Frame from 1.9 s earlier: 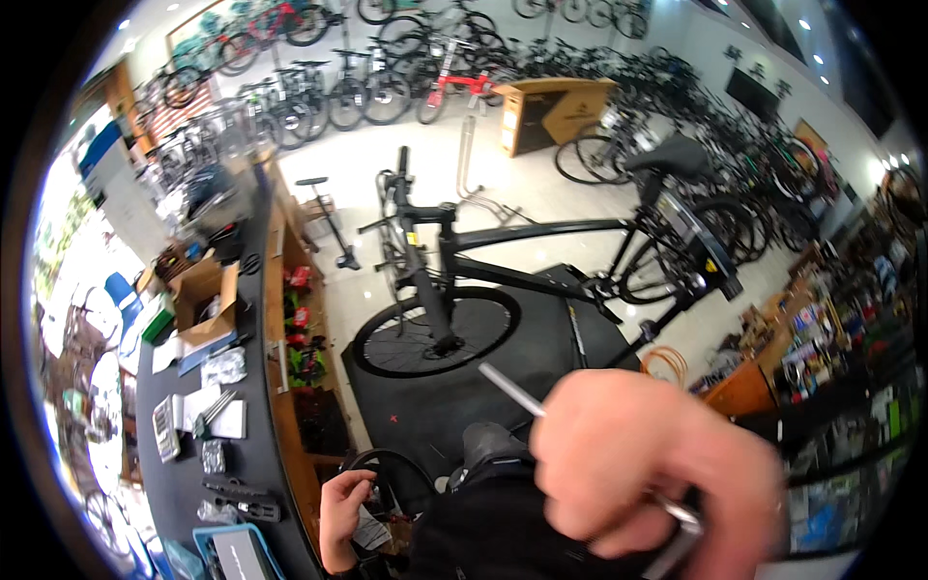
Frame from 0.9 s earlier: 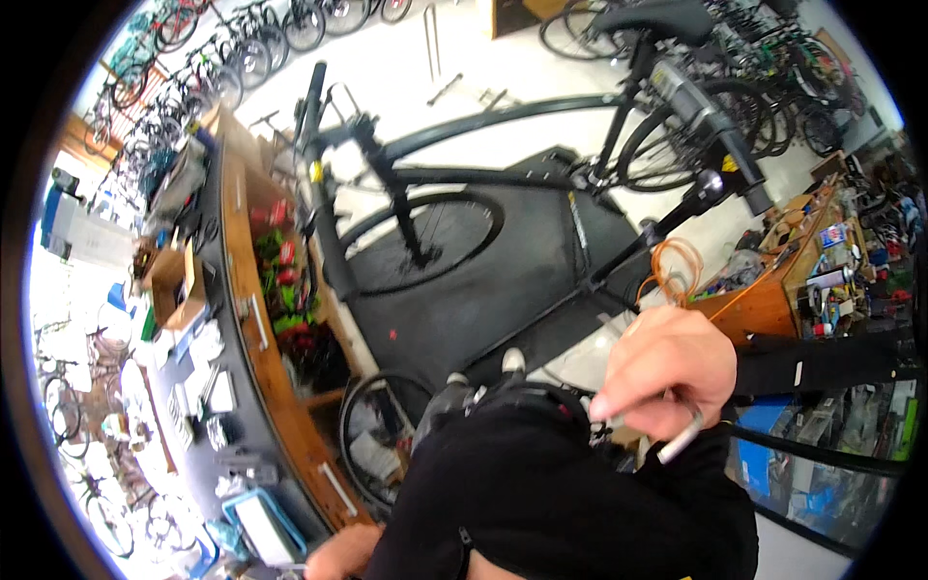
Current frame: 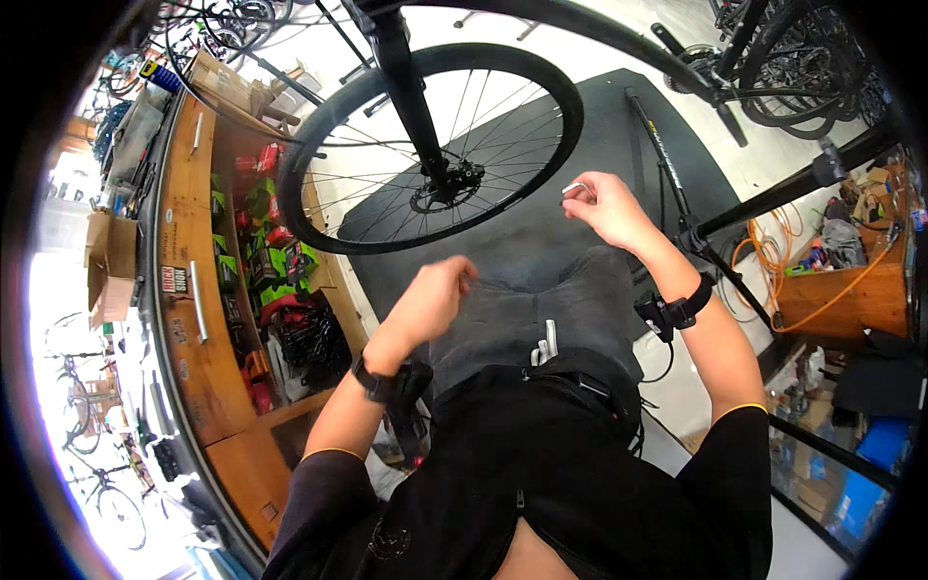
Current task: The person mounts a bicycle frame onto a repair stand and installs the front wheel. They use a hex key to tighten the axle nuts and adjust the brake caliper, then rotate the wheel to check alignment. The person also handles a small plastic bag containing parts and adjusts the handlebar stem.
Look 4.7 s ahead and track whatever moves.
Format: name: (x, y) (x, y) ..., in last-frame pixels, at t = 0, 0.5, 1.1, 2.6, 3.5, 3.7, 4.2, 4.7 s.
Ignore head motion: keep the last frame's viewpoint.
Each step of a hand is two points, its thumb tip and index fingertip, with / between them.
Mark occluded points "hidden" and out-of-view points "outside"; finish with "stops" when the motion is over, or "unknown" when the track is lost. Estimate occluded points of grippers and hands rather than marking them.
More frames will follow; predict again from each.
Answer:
silver hex key: (574, 190) (489, 183) (467, 192) (451, 180) stops
left hand: (452, 286)/(468, 275) (435, 180)/(419, 168) (449, 165)/(449, 163) (438, 170)/(437, 163) (440, 168)/(439, 162) (438, 169)/(437, 164) (439, 169)/(439, 165) (441, 176)/(438, 162)
right hand: (565, 202)/(569, 202) (487, 189)/(486, 182) (460, 191)/(467, 184) (445, 176)/(441, 192) (452, 174)/(447, 192) (445, 174)/(441, 194) (446, 177)/(443, 195) (445, 182)/(446, 194)

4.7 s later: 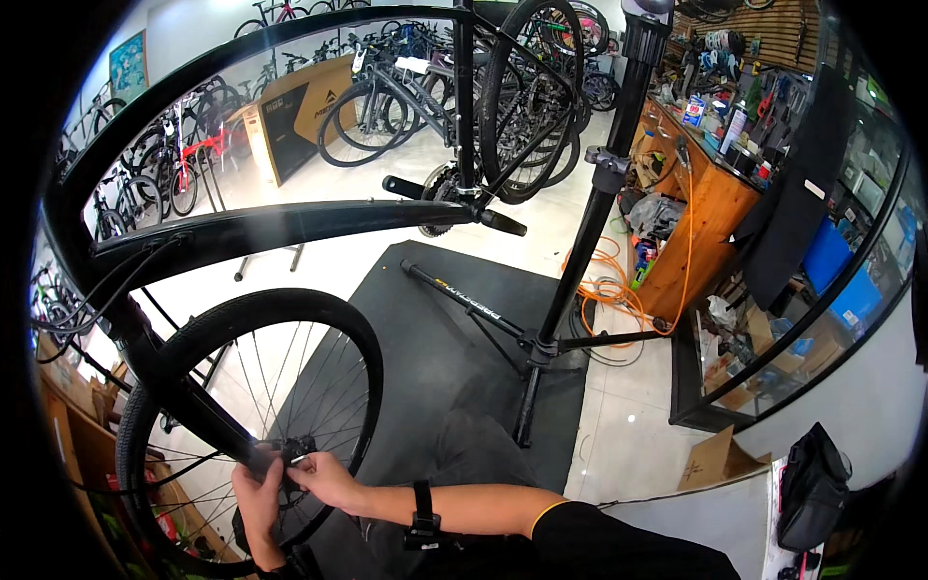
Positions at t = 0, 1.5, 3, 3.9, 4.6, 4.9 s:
silver hex key: (299, 463) (307, 451) (310, 443) (305, 452) (312, 459) (309, 470)
left hand: (278, 464)/(268, 449) (287, 460)/(277, 442) (299, 462)/(305, 463) (302, 462)/(302, 466) (294, 461)/(256, 465) (295, 469)/(269, 452)
right hand: (288, 467)/(297, 478) (298, 464)/(301, 466) (312, 454)/(305, 429) (306, 452)/(289, 437) (307, 462)/(304, 436) (303, 471)/(308, 462)

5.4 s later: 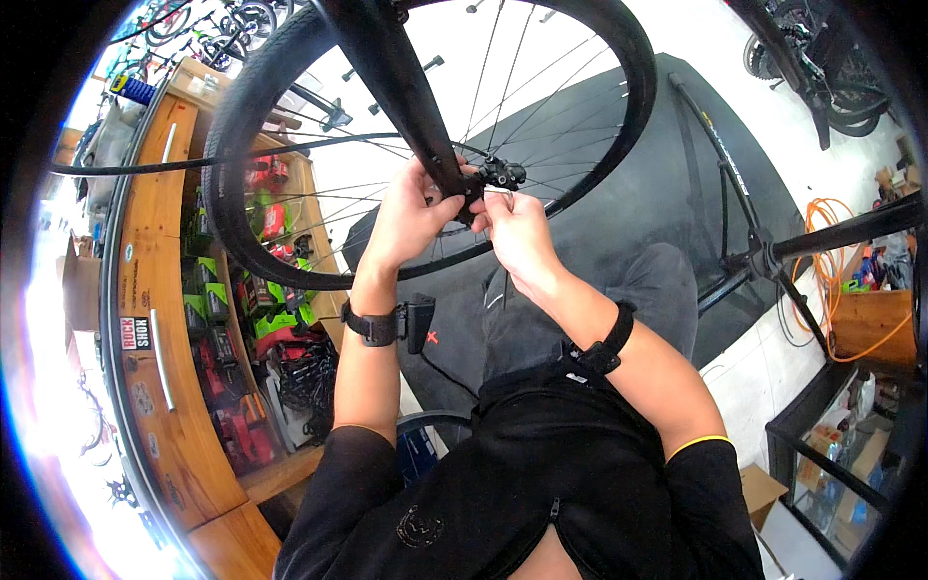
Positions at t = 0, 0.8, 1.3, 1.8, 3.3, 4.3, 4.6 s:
silver hex key: (499, 193) (482, 210) (484, 228) (484, 234) (486, 226) (498, 247) (493, 250)
black disc brake caliper: (500, 174) (494, 180) (495, 189) (494, 194) (492, 188) (494, 174) (493, 173)
small black bolt: hidden hidden (418, 202) (400, 206) (410, 204) (426, 207) (400, 226)
left hand: (461, 197)/(460, 163) (454, 208)/(459, 169) (458, 223)/(463, 173) (454, 220)/(454, 184) (453, 223)/(445, 170) (457, 203)/(454, 158) (425, 206)/(419, 172)
right hand: (485, 187)/(473, 208) (470, 210)/(486, 209) (476, 218)/(495, 217) (474, 219)/(472, 231) (474, 214)/(478, 231) (484, 185)/(470, 203) (478, 184)/(463, 202)

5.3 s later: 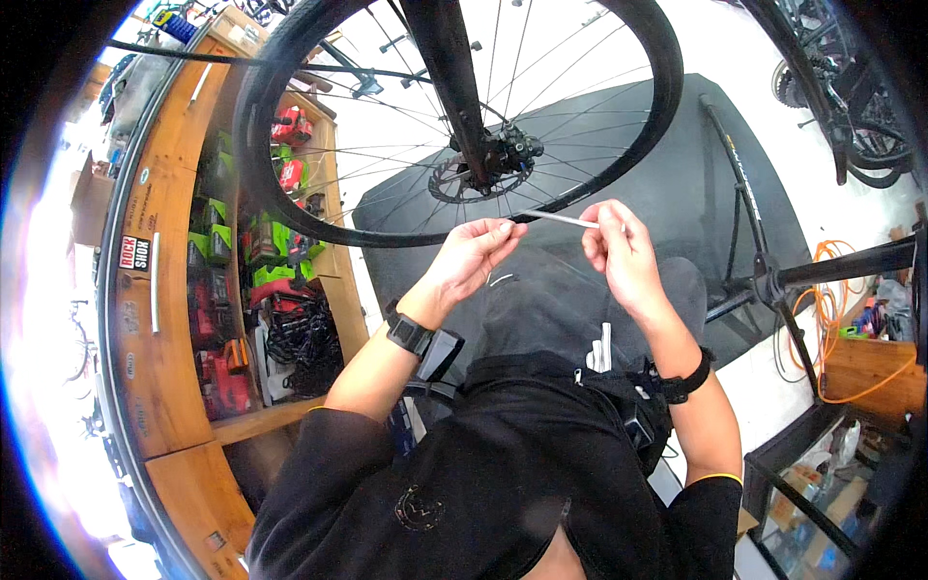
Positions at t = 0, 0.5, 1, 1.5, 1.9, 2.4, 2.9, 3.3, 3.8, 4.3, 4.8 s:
silver hex key: (568, 220) (536, 269) (519, 217) (552, 186) (524, 169) (526, 174) (524, 170) (520, 175) (524, 212) (522, 211) (530, 245)
small black bolt: hidden hidden (515, 227) (522, 189) (500, 178) hidden hidden hidden hidden hidden hidden
left hand: (503, 225)/(513, 225) (493, 221)/(494, 215) (505, 215)/(502, 212) (505, 173)/(511, 150) (488, 174)/(517, 132) (494, 166)/(515, 138) (493, 165)/(515, 137) (497, 167)/(515, 147) (499, 183)/(512, 192) (506, 179)/(521, 184) (524, 185)/(525, 203)
right hand: (597, 210)/(580, 226) (538, 304)/(526, 264) (504, 242)/(516, 232) (525, 196)/(534, 190) (500, 183)/(512, 187) (498, 175)/(508, 184) (496, 171)/(505, 178) (503, 166)/(485, 184) (522, 203)/(518, 217) (521, 204)/(514, 223) (517, 224)/(520, 238)

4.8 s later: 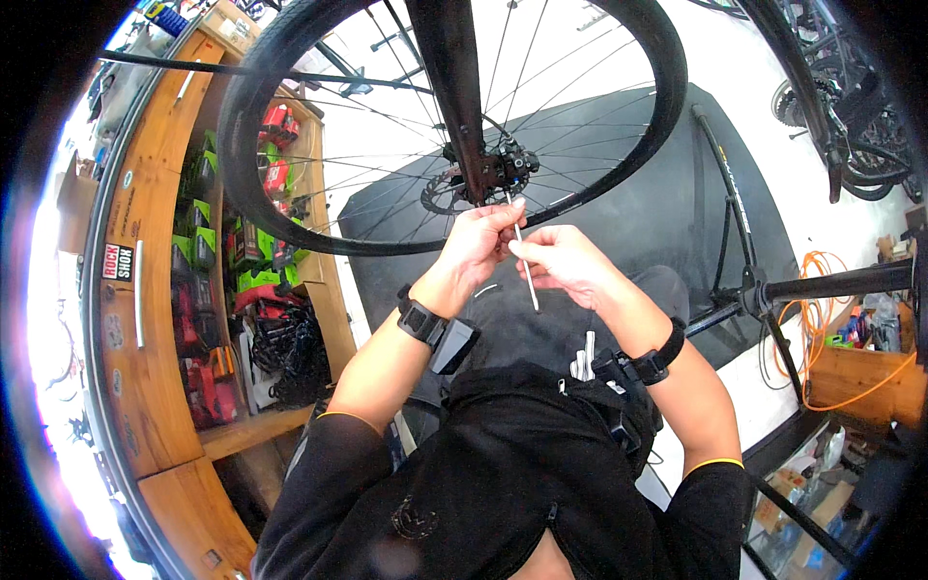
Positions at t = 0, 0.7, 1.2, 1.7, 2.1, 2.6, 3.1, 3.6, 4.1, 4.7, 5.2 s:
silver hex key: (523, 261) (524, 258) (519, 251) (539, 254) (532, 239) (510, 267) (519, 259) (515, 256) (512, 272) (545, 247) (530, 252)
left hand: (518, 199)/(518, 217) (516, 207)/(525, 218) (520, 209)/(520, 227) (540, 217)/(538, 236) (537, 217)/(538, 238) (531, 223)/(524, 238) (515, 219)/(517, 235) (516, 214)/(511, 233) (511, 229)/(508, 244) (543, 216)/(546, 236) (537, 221)/(540, 236)
right hand: (511, 240)/(513, 253) (519, 273)/(527, 282) (521, 293)/(510, 299) (542, 276)/(527, 283) (524, 264)/(525, 280) (528, 272)/(515, 279) (534, 267)/(522, 275) (510, 271)/(516, 277) (520, 284)/(507, 290) (537, 285)/(545, 276) (523, 297)/(538, 259)

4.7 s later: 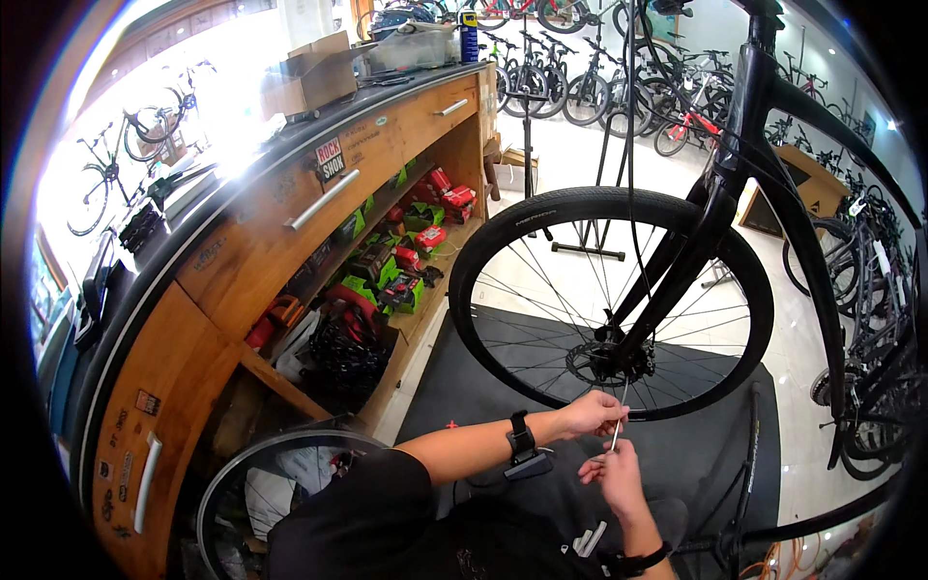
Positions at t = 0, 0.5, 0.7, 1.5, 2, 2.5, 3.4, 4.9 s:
silver hex key: (618, 429) (609, 426) (604, 433) (598, 425) (595, 426) (600, 417) (601, 420) (670, 404)
left hand: (629, 408)/(621, 423) (624, 408)/(618, 420) (619, 403)/(611, 415) (619, 399)/(603, 412) (614, 397)/(603, 409) (612, 394)/(600, 404) (614, 398)/(604, 410) (621, 358)/(618, 329)
right hand: (599, 451)/(604, 449) (589, 452)/(612, 433) (609, 446)/(597, 443) (581, 440)/(588, 440) (599, 446)/(591, 442) (593, 419)/(591, 436) (591, 432)/(575, 446) (618, 403)/(624, 407)

